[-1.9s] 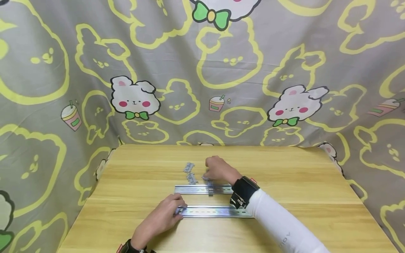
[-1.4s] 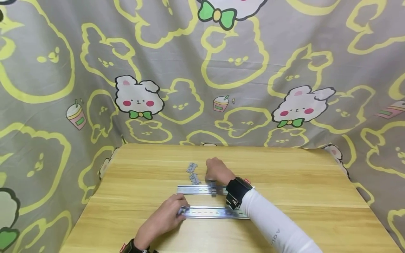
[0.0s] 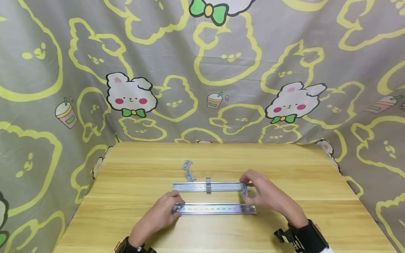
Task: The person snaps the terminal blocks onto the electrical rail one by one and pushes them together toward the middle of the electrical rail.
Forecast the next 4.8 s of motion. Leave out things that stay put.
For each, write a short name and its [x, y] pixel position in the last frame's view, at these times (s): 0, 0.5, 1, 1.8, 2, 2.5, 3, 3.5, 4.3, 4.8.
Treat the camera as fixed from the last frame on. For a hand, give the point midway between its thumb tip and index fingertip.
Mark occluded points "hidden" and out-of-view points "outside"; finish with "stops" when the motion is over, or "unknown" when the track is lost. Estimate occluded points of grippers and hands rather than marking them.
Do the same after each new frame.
gray terminal block: [244, 189] [259, 204] [258, 207] [257, 207] [257, 207] [253, 206] [242, 206] [227, 207] [210, 208] [210, 207]
right hand: [243, 192] [259, 206] [260, 209] [258, 209] [259, 209] [256, 209] [243, 209] [228, 209] [210, 209] [210, 208]

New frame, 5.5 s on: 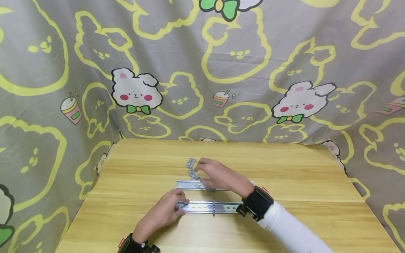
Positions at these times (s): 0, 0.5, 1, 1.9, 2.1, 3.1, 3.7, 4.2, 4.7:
gray terminal block: [193, 174] [192, 175] [192, 174] [194, 170] [198, 166] [236, 188] [258, 203] [263, 206] [262, 206]
right hand: [198, 178] [194, 177] [194, 174] [193, 174] [197, 170] [236, 191] [260, 206] [265, 209] [265, 210]

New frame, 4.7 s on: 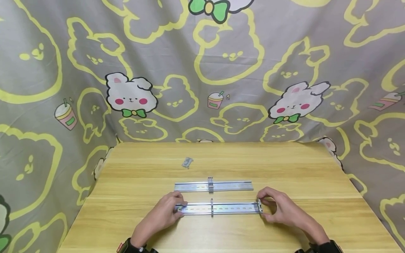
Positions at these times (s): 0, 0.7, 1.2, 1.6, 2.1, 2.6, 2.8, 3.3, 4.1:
gray terminal block: [259, 206] [255, 206] [240, 207] [230, 207] [220, 207] [216, 207] stops
right hand: [262, 210] [256, 209] [241, 210] [231, 210] [221, 210] [217, 210] [216, 210] [218, 206] [191, 163]

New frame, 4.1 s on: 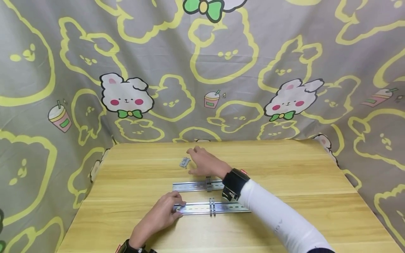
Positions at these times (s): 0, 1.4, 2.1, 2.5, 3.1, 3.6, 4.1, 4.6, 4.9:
gray terminal block: [184, 162] [183, 162] [210, 184] [240, 199] [260, 208] [259, 206] [256, 206] [244, 206] [236, 207]
right hand: [188, 163] [184, 165] [206, 186] [238, 201] [262, 210] [261, 210] [258, 209] [246, 210] [238, 210]

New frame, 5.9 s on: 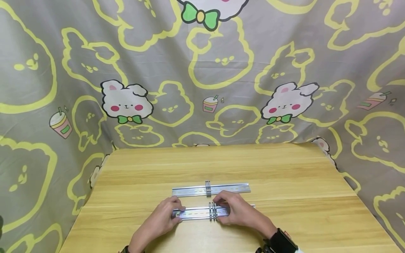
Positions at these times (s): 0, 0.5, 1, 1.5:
right hand: [216, 213] [214, 213] [212, 213] [236, 214]

